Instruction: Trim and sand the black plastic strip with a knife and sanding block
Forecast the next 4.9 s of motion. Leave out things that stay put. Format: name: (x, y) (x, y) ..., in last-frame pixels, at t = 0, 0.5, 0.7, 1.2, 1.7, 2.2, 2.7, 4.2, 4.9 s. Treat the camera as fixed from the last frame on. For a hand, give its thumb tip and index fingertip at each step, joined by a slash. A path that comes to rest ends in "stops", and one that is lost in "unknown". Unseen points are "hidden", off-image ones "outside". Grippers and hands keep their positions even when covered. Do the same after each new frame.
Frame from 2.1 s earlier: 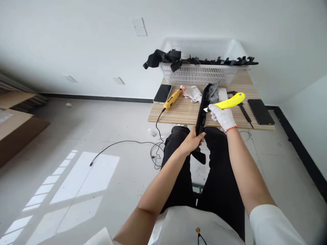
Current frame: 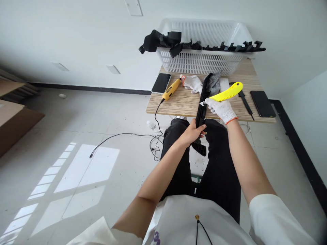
left hand: (206, 125)/(203, 123) (205, 123)/(203, 120) (202, 116)/(202, 119) (194, 99)/(193, 98) (193, 100)/(196, 95) (202, 103)/(198, 93) (202, 104)/(198, 93) (204, 105)/(199, 95) (204, 106)/(198, 97)
right hand: (204, 98)/(208, 102) (204, 97)/(209, 101) (205, 97)/(209, 102) (207, 98)/(209, 101) (207, 97)/(209, 101) (207, 97)/(209, 101) (207, 96)/(210, 101) (208, 95)/(208, 99) (231, 97)/(233, 98)

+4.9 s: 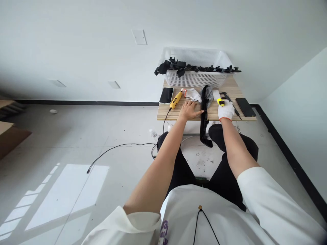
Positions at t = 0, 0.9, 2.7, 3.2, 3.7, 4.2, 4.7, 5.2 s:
yellow utility knife: (221, 103) (214, 103) stops
white and grey sanding block: (216, 94) (216, 94) (213, 121) (220, 124) (211, 139) (208, 137) (209, 134) (209, 132)
left hand: (203, 111)/(197, 104) (199, 108)/(195, 106) (207, 134)/(205, 129) (210, 146)/(203, 137) (209, 148)/(200, 131) (203, 137)/(200, 128) (198, 134)/(198, 128) (197, 133)/(197, 128)
right hand: (222, 103)/(223, 104) (224, 99)/(223, 98) (220, 126)/(218, 124) (222, 125)/(221, 120) (212, 128)/(209, 126) (211, 131)/(210, 125) stops

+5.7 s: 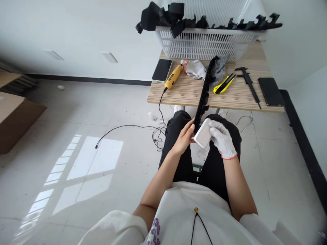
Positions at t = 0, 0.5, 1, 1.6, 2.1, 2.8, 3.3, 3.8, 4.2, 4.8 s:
white and grey sanding block: (203, 133) (202, 130) (215, 130) (208, 127) (207, 127) (204, 132) (210, 122) (214, 123) (205, 122) (210, 122)
left hand: (194, 124)/(196, 118) (193, 124)/(195, 118) (193, 124)/(196, 117) (201, 130)/(198, 119) (194, 123)/(198, 117) (195, 124)/(197, 118) (193, 123)/(201, 126) (188, 123)/(192, 123) (186, 121)/(197, 130) (198, 126)/(198, 117)
right hand: (210, 127)/(210, 123) (204, 134)/(206, 121) (216, 132)/(217, 136) (214, 123)/(217, 117) (211, 130)/(214, 113) (207, 133)/(210, 116) (215, 125)/(217, 118) (226, 119)/(218, 122) (210, 126)/(210, 129) (215, 119)/(213, 125)

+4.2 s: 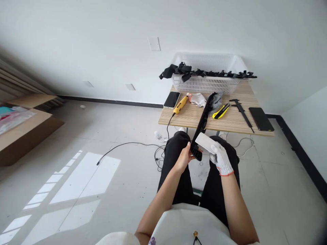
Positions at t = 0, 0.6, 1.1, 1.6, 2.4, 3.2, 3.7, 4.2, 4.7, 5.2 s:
long black plastic strip: (202, 123) (206, 124) (208, 124) (205, 124) (205, 123) (206, 124) (204, 125) (204, 123) (205, 123) (209, 132)
white and grey sanding block: (206, 142) (211, 143) (211, 144) (207, 144) (211, 141) (208, 148) (224, 138) (225, 137) (209, 141) (223, 147)
left hand: (190, 141)/(199, 149) (200, 146)/(200, 138) (208, 157)/(202, 138) (209, 161)/(210, 150) (207, 159)/(201, 138) (210, 167)/(204, 140) (207, 162)/(200, 138) (206, 157)/(208, 149) (206, 159)/(203, 141) (204, 164)/(205, 153)
right hand: (210, 146)/(211, 148) (215, 140)/(214, 145) (217, 140)/(213, 140) (213, 141)/(210, 141) (217, 139)/(217, 139) (212, 144)/(216, 139) (220, 146)/(226, 137) (223, 144)/(223, 153) (212, 146)/(210, 149) (229, 151)/(226, 157)

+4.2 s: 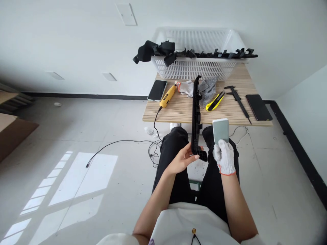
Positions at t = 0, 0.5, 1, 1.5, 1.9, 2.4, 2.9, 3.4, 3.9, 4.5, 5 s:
long black plastic strip: (196, 117) (198, 116) (201, 128) (194, 125) (198, 120) (196, 120) (195, 116) stops
white and grey sanding block: (221, 131) (203, 136) (218, 144) (224, 146) (204, 149) (199, 138) (200, 134) (195, 138) (192, 139) (189, 140) (188, 140)
left hand: (200, 156)/(202, 146) (200, 157)/(196, 136) (198, 164)/(199, 150) (188, 158)/(192, 148) (194, 157)/(196, 143) (197, 158)/(197, 145) (194, 156)/(195, 144) (195, 157)/(196, 143) (196, 158)/(196, 143) (192, 159)/(193, 144) (189, 157)/(192, 145)
right hand: (218, 139)/(219, 148) (206, 141)/(204, 145) (226, 150)/(222, 154) (230, 155)/(233, 151) (215, 145)/(215, 149) (208, 138)/(206, 145) (205, 132)/(206, 138) (203, 135)/(205, 141) unknown

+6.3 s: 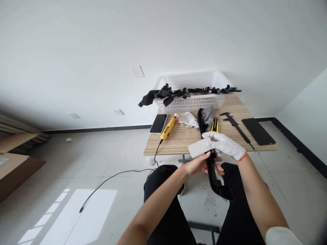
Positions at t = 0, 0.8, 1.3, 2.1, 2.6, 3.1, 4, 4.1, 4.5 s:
long black plastic strip: (209, 154) (205, 154) (204, 156) (201, 156) (200, 154) stops
white and grey sanding block: (200, 148) (211, 142) (208, 144) (199, 156) (199, 155) (198, 153) (199, 156) (198, 151) (198, 148)
left hand: (210, 154)/(223, 164) (196, 148)/(222, 160) (196, 146)/(221, 159) (205, 151)/(216, 162) (207, 153)/(217, 162) (207, 155)/(216, 162) (209, 160)/(215, 163) (208, 157)/(213, 163) (205, 154)/(214, 163)
right hand: (206, 144)/(202, 137) (217, 129)/(214, 128) (212, 134)/(213, 134) (204, 142)/(201, 137) (202, 144)/(201, 139) (200, 142)/(199, 140) (201, 144)/(199, 142) (201, 143)/(199, 140) (202, 139)/(201, 137)

